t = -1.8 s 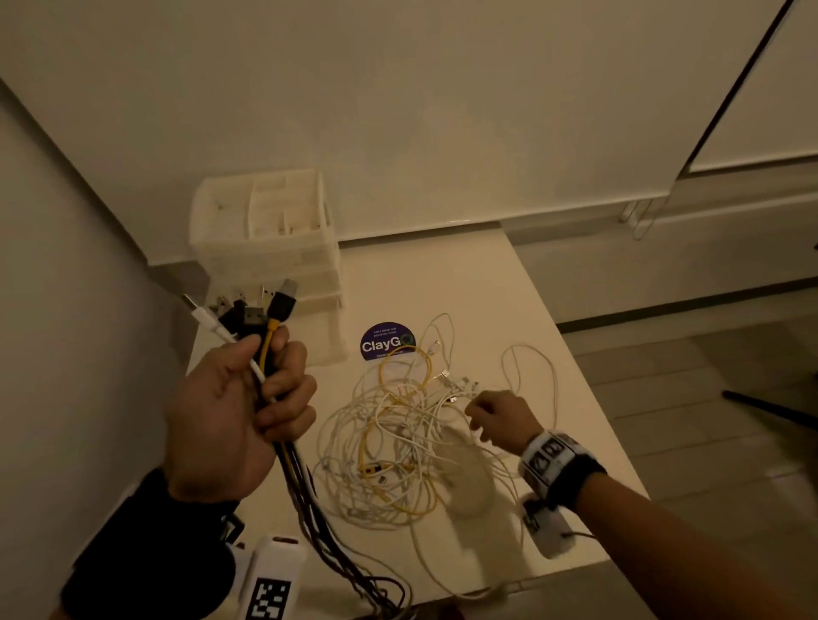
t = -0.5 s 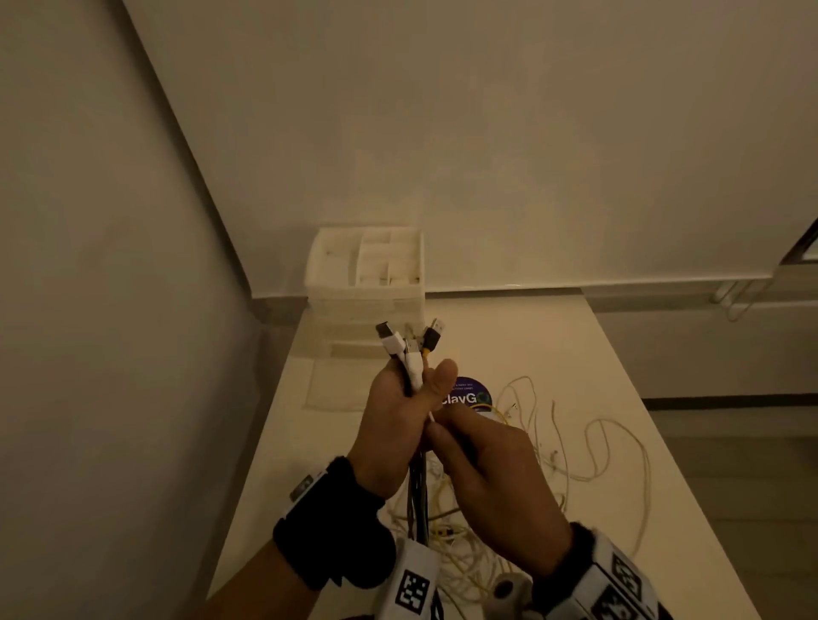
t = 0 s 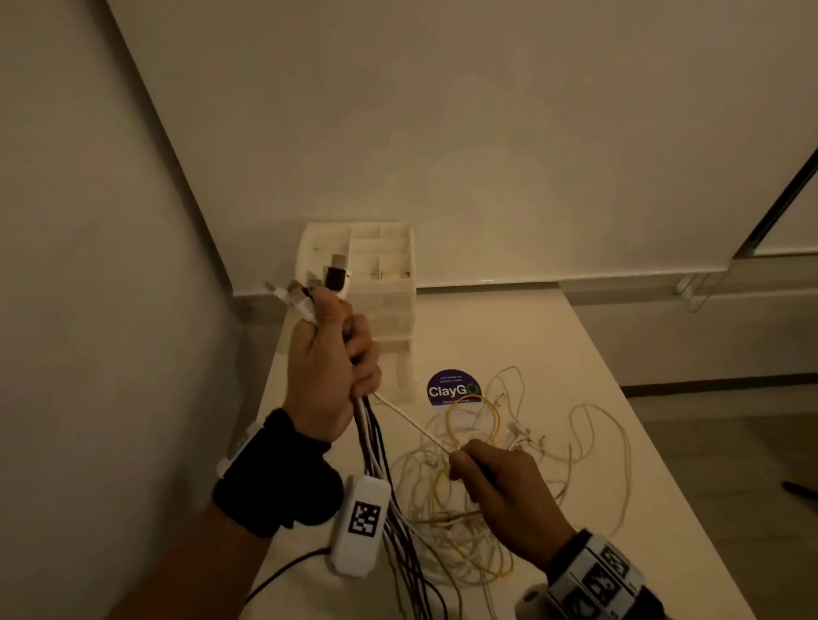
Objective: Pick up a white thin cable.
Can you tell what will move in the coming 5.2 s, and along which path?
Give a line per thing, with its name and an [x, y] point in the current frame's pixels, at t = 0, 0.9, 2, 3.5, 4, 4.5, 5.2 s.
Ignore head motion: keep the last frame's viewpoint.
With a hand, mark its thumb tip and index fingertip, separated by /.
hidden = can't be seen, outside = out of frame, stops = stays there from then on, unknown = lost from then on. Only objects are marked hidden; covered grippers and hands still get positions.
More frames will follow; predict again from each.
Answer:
bundle of black and white USB cables: [348, 371] [422, 394] [456, 394] hidden [279, 508] [204, 467] [238, 492]
white charging cable: [419, 428] [475, 376] [511, 372] hidden hidden hidden hidden
left hand: [320, 286]/[344, 333] [458, 348]/[456, 366] [493, 362]/[504, 366] unknown
right hand: [457, 454]/[455, 482] [489, 383]/[473, 409] [528, 356]/[536, 393] unknown

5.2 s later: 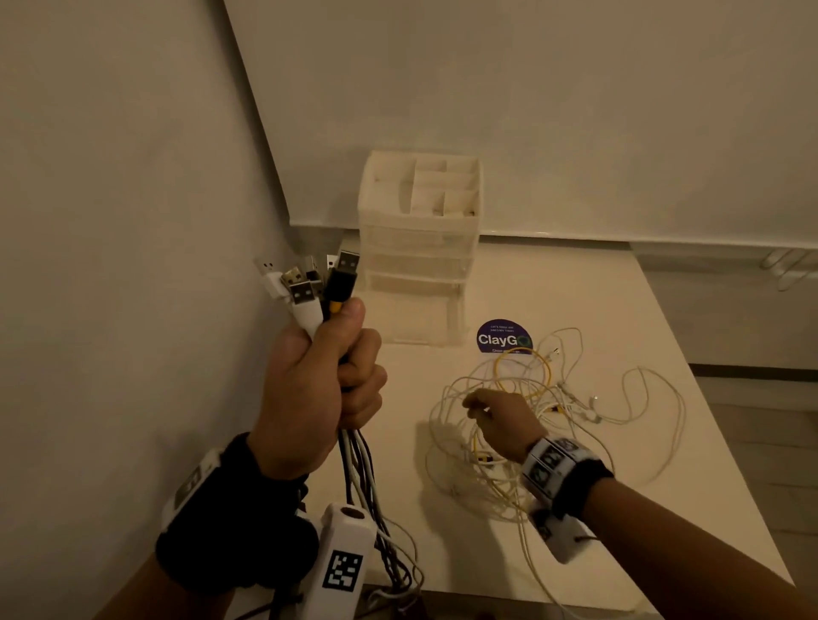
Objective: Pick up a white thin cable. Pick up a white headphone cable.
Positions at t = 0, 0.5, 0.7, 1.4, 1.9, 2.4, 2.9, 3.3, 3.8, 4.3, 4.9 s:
bundle of black and white USB cables: [335, 384] [329, 373] [350, 359] [455, 332] [485, 354] [463, 360] [473, 347] [479, 342] [486, 343] [363, 248] [503, 342]
tangle of white and yellow cables: [514, 428] [514, 428] [514, 428] [525, 406] [514, 423] [512, 426] [530, 421] [542, 418] [527, 428] stops
white charging cable: hidden [474, 455] [466, 447] [572, 341] [558, 394] [536, 383] [582, 374] [594, 319] [522, 322] [474, 335] [566, 327]
left hand: [355, 304]/[328, 359] [343, 297]/[321, 348] [368, 288]/[344, 335] [490, 261]/[462, 313] [519, 277]/[488, 328] [491, 283]/[457, 330] [500, 275]/[478, 325] [507, 272]/[486, 314] [523, 268]/[519, 316] [311, 139]/[350, 201] [564, 310]/[576, 297]
right hand: [482, 410]/[465, 408] [454, 451]/[479, 448] [457, 448]/[472, 451] [586, 298]/[581, 308] [559, 381]/[557, 406] [536, 377]/[540, 405] [605, 389]/[592, 341] [589, 318]/[601, 356] [521, 334]/[514, 358] [561, 394]/[567, 430] [599, 312]/[575, 355]

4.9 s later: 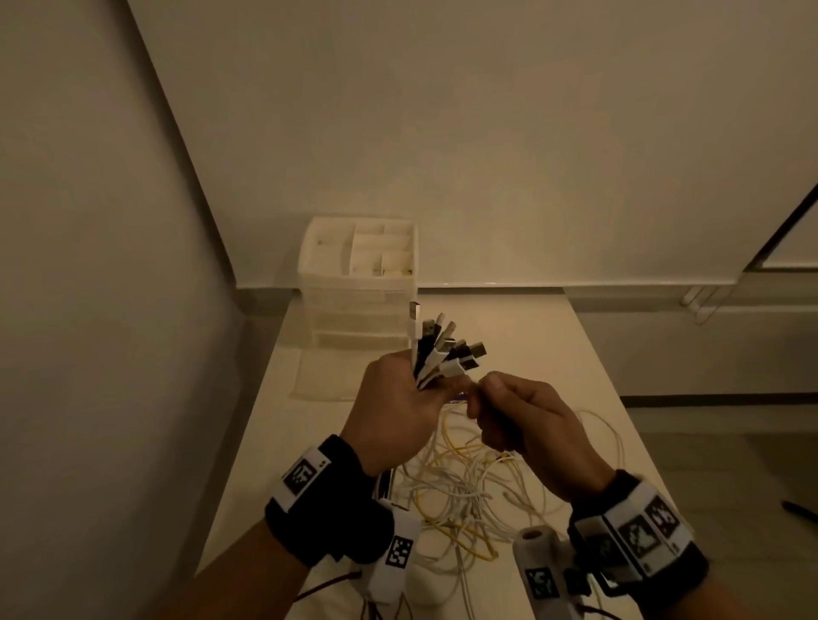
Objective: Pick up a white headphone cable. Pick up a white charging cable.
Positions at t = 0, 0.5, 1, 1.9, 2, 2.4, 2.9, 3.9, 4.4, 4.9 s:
bundle of black and white USB cables: [409, 409] [297, 351] [431, 398] [280, 371] hidden hidden hidden [347, 511] [360, 482] [377, 434]
tangle of white and yellow cables: [458, 486] [458, 486] [458, 486] [458, 486] [458, 486] [458, 486] [458, 486] [458, 486] [461, 464] [493, 462]
white charging cable: [465, 391] [421, 354] [485, 371] [408, 371] hidden hidden hidden hidden hidden hidden
thin white cable: hidden hidden hidden hidden hidden hidden hidden [481, 517] [475, 465] [505, 314]
left hand: [465, 374]/[470, 363] [335, 269]/[325, 274] [474, 365]/[491, 351] [320, 294]/[324, 317] unknown
right hand: [491, 376]/[475, 418] [509, 418]/[521, 455] [506, 362]/[506, 402] [535, 485]/[532, 513] unknown

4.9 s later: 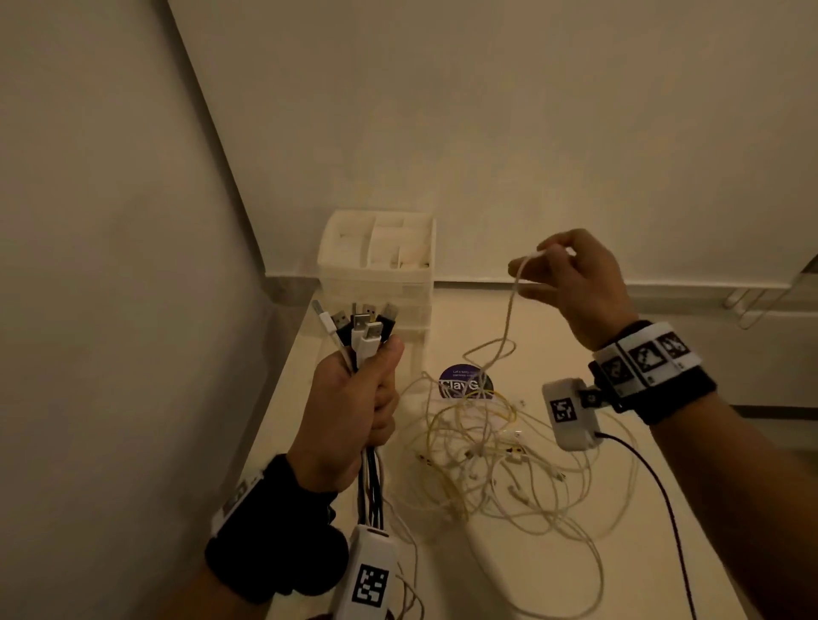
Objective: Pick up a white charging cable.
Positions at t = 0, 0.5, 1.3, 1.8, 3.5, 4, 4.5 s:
bundle of black and white USB cables: [367, 415] [400, 385] [265, 334] [406, 412] [331, 423] hidden hidden
tangle of white and yellow cables: [492, 454] [467, 467] stops
thin white cable: [511, 307] [436, 325] [387, 405] [480, 397] [458, 454] hidden hidden
left hand: [398, 341]/[366, 384] [437, 320]/[430, 343] [225, 241]/[250, 285] [470, 376]/[477, 371] [378, 361]/[381, 381] unknown
right hand: [552, 248]/[538, 251] [440, 317]/[450, 319] [481, 439]/[493, 481] [473, 343]/[479, 393] [534, 561]/[530, 595] unknown

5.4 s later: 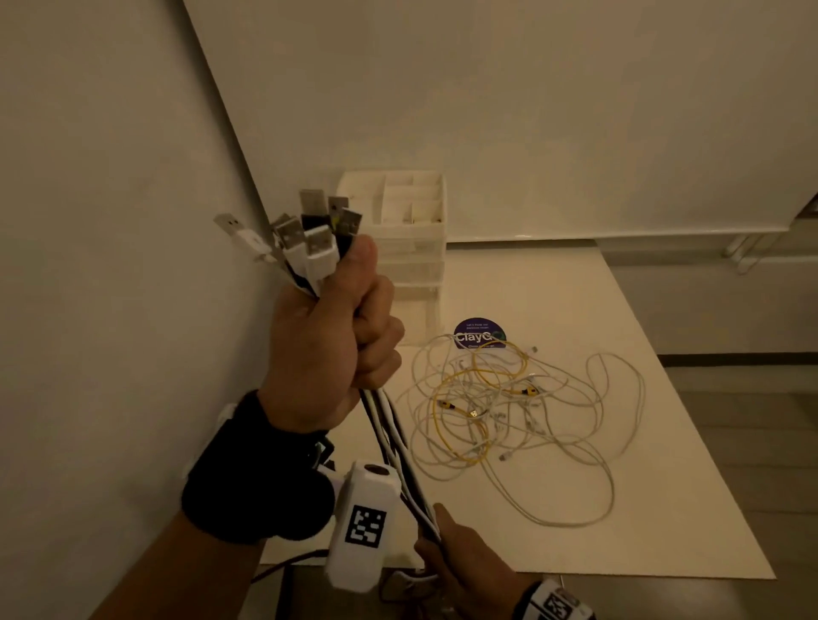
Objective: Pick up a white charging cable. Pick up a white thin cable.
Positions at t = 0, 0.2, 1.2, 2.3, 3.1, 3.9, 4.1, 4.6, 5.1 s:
bundle of black and white USB cables: [350, 352] [372, 361] [423, 360] [460, 313] [356, 273] [428, 311] [393, 310] [338, 298] hidden
thin white cable: hidden hidden [529, 412] [485, 296] [449, 319] [503, 301] [474, 302] [435, 288] hidden
left hand: [365, 246]/[336, 319] [399, 252]/[373, 324] [452, 283]/[414, 345] [493, 251]/[491, 286] [376, 187]/[375, 238] [467, 258]/[474, 270] [418, 241]/[426, 265] [341, 223]/[356, 256] unknown
right hand: [412, 536]/[423, 540] [413, 536]/[418, 533] [536, 433]/[525, 425] [489, 299]/[481, 309] [508, 344]/[537, 375] [532, 326]/[527, 358] [518, 351]/[515, 380] [518, 350]/[523, 369] unknown

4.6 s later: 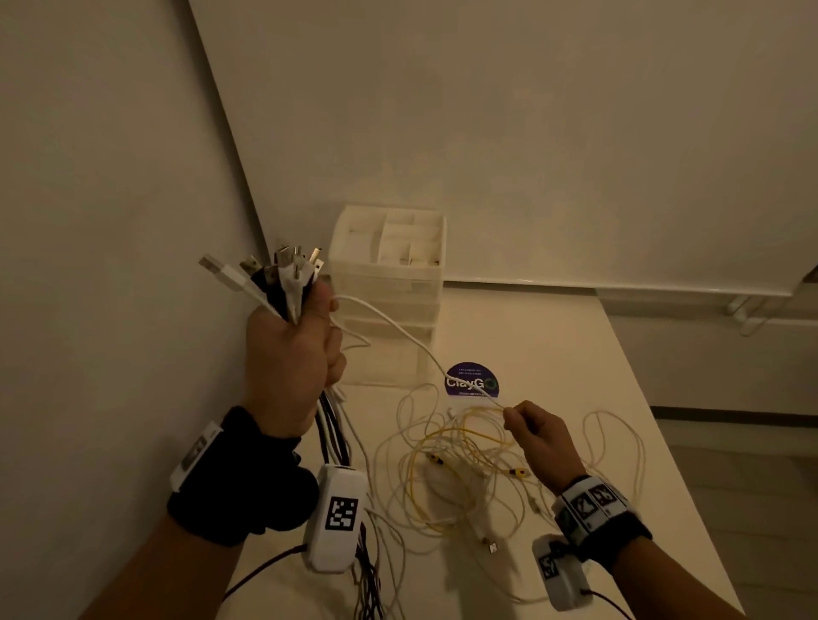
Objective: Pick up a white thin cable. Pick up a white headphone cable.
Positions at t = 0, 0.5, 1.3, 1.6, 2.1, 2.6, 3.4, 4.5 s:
bundle of black and white USB cables: [311, 364] hidden hidden [363, 532] [389, 506] [455, 444] [421, 405] [415, 384]
white USB cable: hidden [489, 546] [489, 546] [489, 546] [515, 485] [534, 377] [455, 398] [503, 360]

